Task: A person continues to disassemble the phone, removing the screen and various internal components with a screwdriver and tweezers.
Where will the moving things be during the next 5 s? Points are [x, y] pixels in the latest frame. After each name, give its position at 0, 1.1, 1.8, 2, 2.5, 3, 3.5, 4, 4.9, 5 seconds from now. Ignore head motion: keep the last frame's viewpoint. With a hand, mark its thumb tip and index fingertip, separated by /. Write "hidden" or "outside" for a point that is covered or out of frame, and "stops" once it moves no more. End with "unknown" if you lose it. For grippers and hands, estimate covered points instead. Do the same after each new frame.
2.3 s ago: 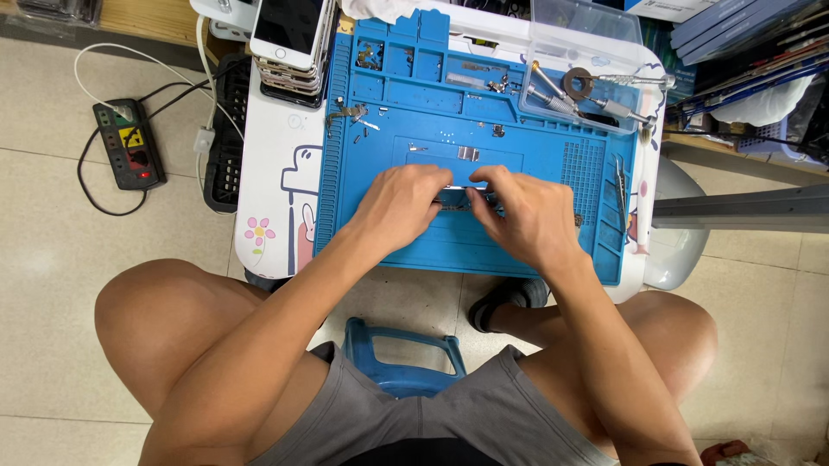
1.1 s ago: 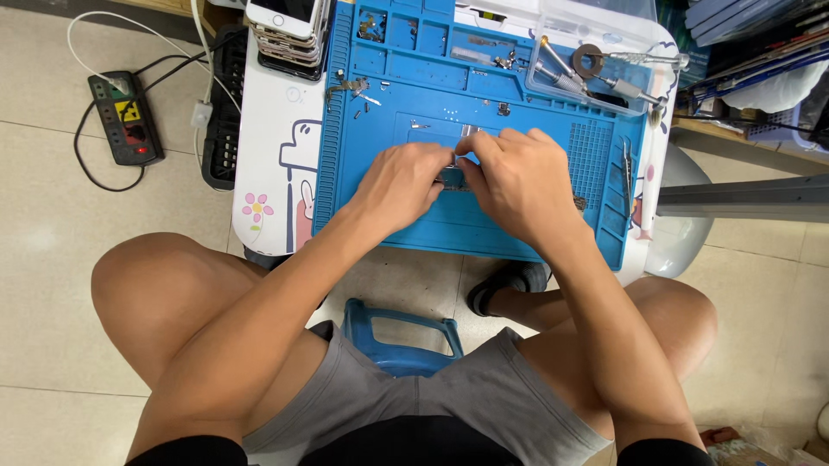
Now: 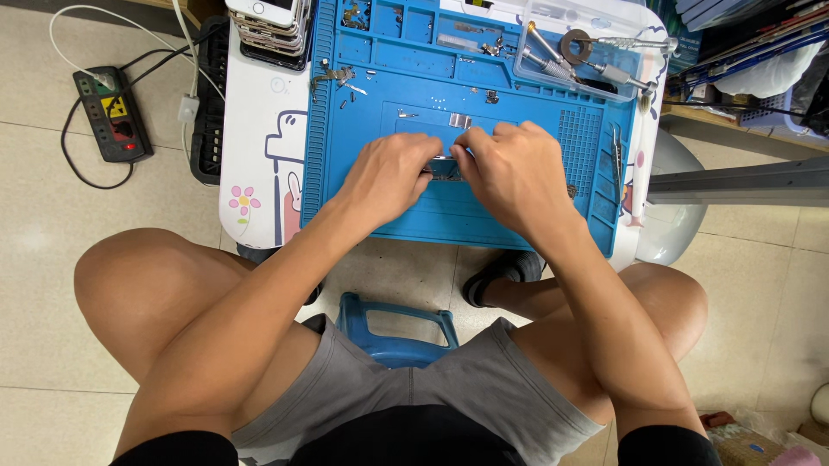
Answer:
partly disassembled phone: [444, 167] [446, 167] [442, 167] [442, 166] [441, 167] [459, 169] [462, 164] stops
light blue precision screwdriver: hidden hidden hidden hidden hidden [559, 150] [689, 99] [674, 80] [636, 74] [638, 74]
left hand: [420, 171]/[427, 170] [421, 171]/[432, 166] [419, 172]/[430, 169] [419, 170]/[428, 167] [421, 171]/[428, 168] [437, 178]/[438, 159] [449, 171]/[440, 167] [444, 175]/[428, 169] stops
right hand: [462, 145]/[469, 150] [467, 146]/[465, 143] [459, 147]/[457, 142] [453, 145]/[461, 143] [457, 146]/[460, 145] [579, 126]/[563, 116] [701, 105]/[709, 85] [685, 86]/[691, 68] [639, 76]/[649, 55] [642, 79]/[656, 56]

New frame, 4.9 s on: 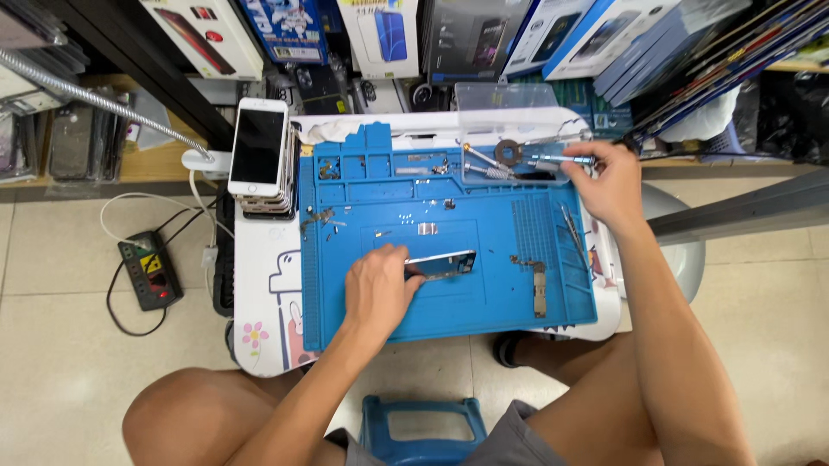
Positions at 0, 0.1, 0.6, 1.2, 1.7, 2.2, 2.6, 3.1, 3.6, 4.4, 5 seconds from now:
partly disassembled phone: [434, 267] [436, 267] [445, 266] [442, 262] [461, 270] [439, 267] stops
curved metal tweezers: [574, 236] [574, 236] [574, 236] [574, 236] [574, 236] [567, 218] [565, 219] [510, 192] [451, 179] [443, 179] [468, 204]
left hand: [416, 283]/[404, 274] [417, 283]/[404, 272] [433, 278]/[429, 274] [453, 259]/[432, 274] [434, 276]/[430, 278] [411, 274]/[414, 271] [404, 279]/[409, 269] [397, 272]/[409, 270] [397, 275]/[414, 264] [395, 276]/[416, 260] [395, 272]/[415, 258]
right hand: [564, 164]/[566, 147] [567, 166]/[571, 148] [575, 161]/[565, 147] [535, 183]/[525, 184] [490, 266]/[480, 260] [574, 223]/[589, 222] [570, 233]/[578, 237] [520, 201]/[511, 195] [456, 186]/[452, 178] [447, 182]/[443, 179] [474, 206]/[465, 205]

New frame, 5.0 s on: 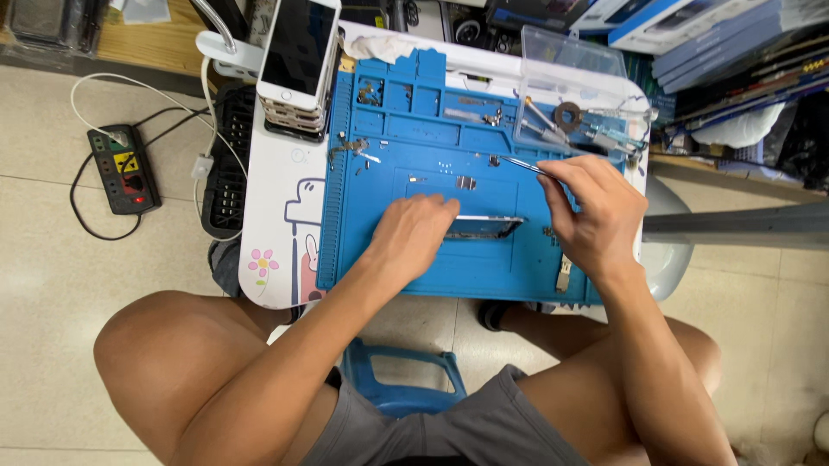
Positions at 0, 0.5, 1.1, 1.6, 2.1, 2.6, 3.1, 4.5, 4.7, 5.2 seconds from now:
curved metal tweezers: [531, 167] [478, 252] [471, 251] [468, 251] [480, 255] stops
left hand: [427, 225]/[451, 213] [427, 225]/[456, 209] [426, 225]/[455, 217] [429, 225]/[454, 219] [440, 238]/[455, 222] [447, 241]/[454, 227] [446, 239]/[450, 232] stops
right hand: [545, 170]/[537, 168] [495, 258]/[488, 257] [486, 255]/[480, 255] [484, 257]/[478, 256] [489, 259]/[486, 256] stops

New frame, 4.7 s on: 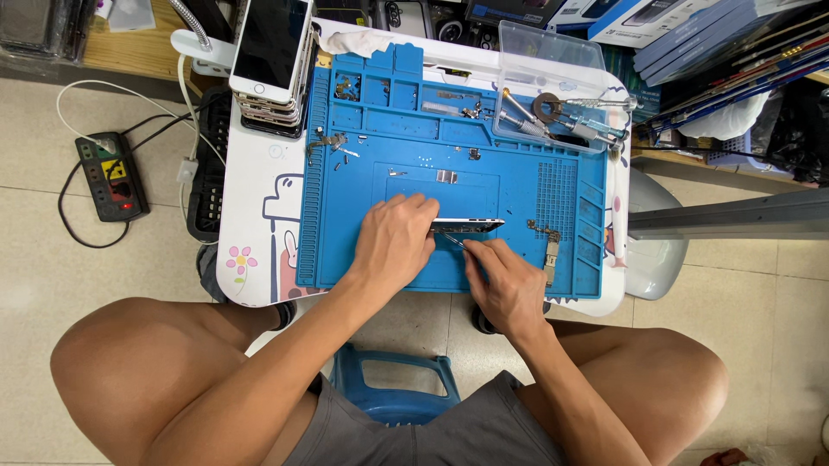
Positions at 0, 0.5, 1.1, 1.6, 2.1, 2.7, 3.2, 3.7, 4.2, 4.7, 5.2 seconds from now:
curved metal tweezers: [459, 243] [460, 243] [459, 241] [528, 229] [612, 206] [558, 157] [522, 148] [517, 144] [515, 140] [508, 142] [504, 142]
left hand: [422, 233]/[428, 229] [421, 234]/[429, 227] [421, 232]/[429, 225] [420, 237]/[428, 226] [428, 243]/[423, 228] [445, 234]/[432, 223] [457, 209]/[436, 225] [443, 201]/[429, 235] stops
right hand: [469, 249]/[463, 245] [471, 249]/[466, 245] [470, 246]/[464, 244] [538, 248]/[537, 240] [593, 198]/[584, 187] [542, 158]/[543, 159] [502, 139]/[505, 136] [501, 135]/[501, 131] [499, 132]/[500, 130] [492, 133]/[492, 132] [487, 136]/[488, 132]

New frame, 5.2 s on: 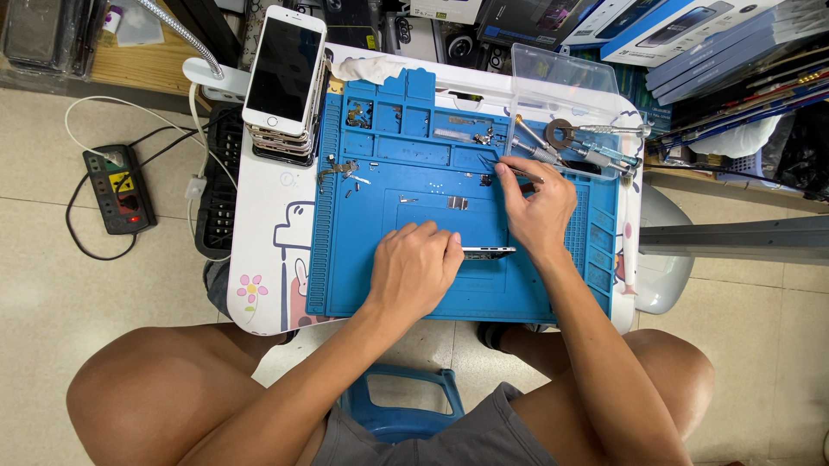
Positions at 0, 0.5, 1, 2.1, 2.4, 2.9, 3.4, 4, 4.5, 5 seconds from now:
curved metal tweezers: [517, 171] [517, 169] [515, 169] [555, 222] [513, 207] [470, 192] [467, 190] [471, 186] [476, 189] [467, 192]
left hand: [457, 234]/[441, 263] [456, 234]/[441, 263] [456, 233]/[440, 262] [461, 243]/[471, 242] [470, 250]/[468, 252] [469, 252]/[463, 259] [466, 248]/[461, 257] stops
right hand: [500, 165]/[500, 160] [500, 164]/[499, 160] [500, 165]/[499, 161] [537, 212]/[530, 210] [495, 203]/[491, 199] [463, 191]/[461, 185] [459, 190]/[455, 188] [466, 186]/[461, 183] [467, 185]/[461, 185] [459, 190]/[454, 187]

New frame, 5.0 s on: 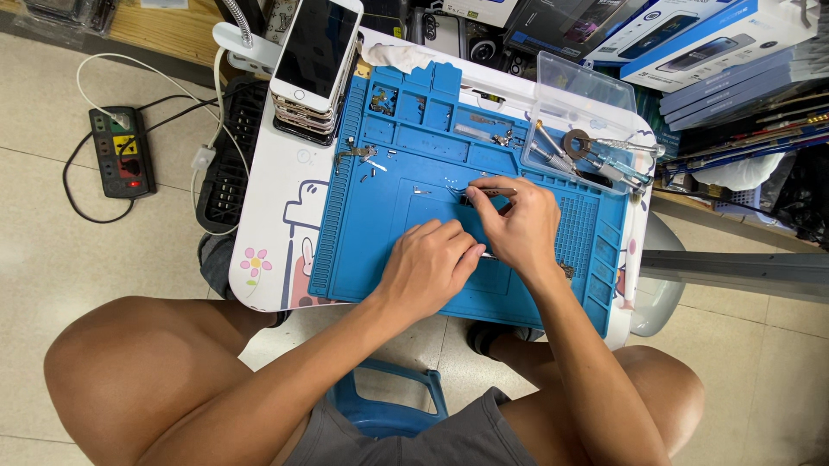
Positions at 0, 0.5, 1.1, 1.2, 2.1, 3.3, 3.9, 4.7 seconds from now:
curved metal tweezers: [486, 192] [485, 192] [565, 222] [573, 234] [556, 260] [637, 243] [615, 246] [605, 257]
left hand: [481, 246]/[468, 255] [481, 246]/[469, 255] [483, 244]/[487, 242] stops
right hand: [479, 188]/[473, 185] [478, 188]/[472, 186] [546, 220]/[537, 216] [554, 233]/[547, 227] [533, 257]/[527, 254] [614, 236]/[614, 224] [613, 249]/[613, 237] [654, 205]/[644, 205]

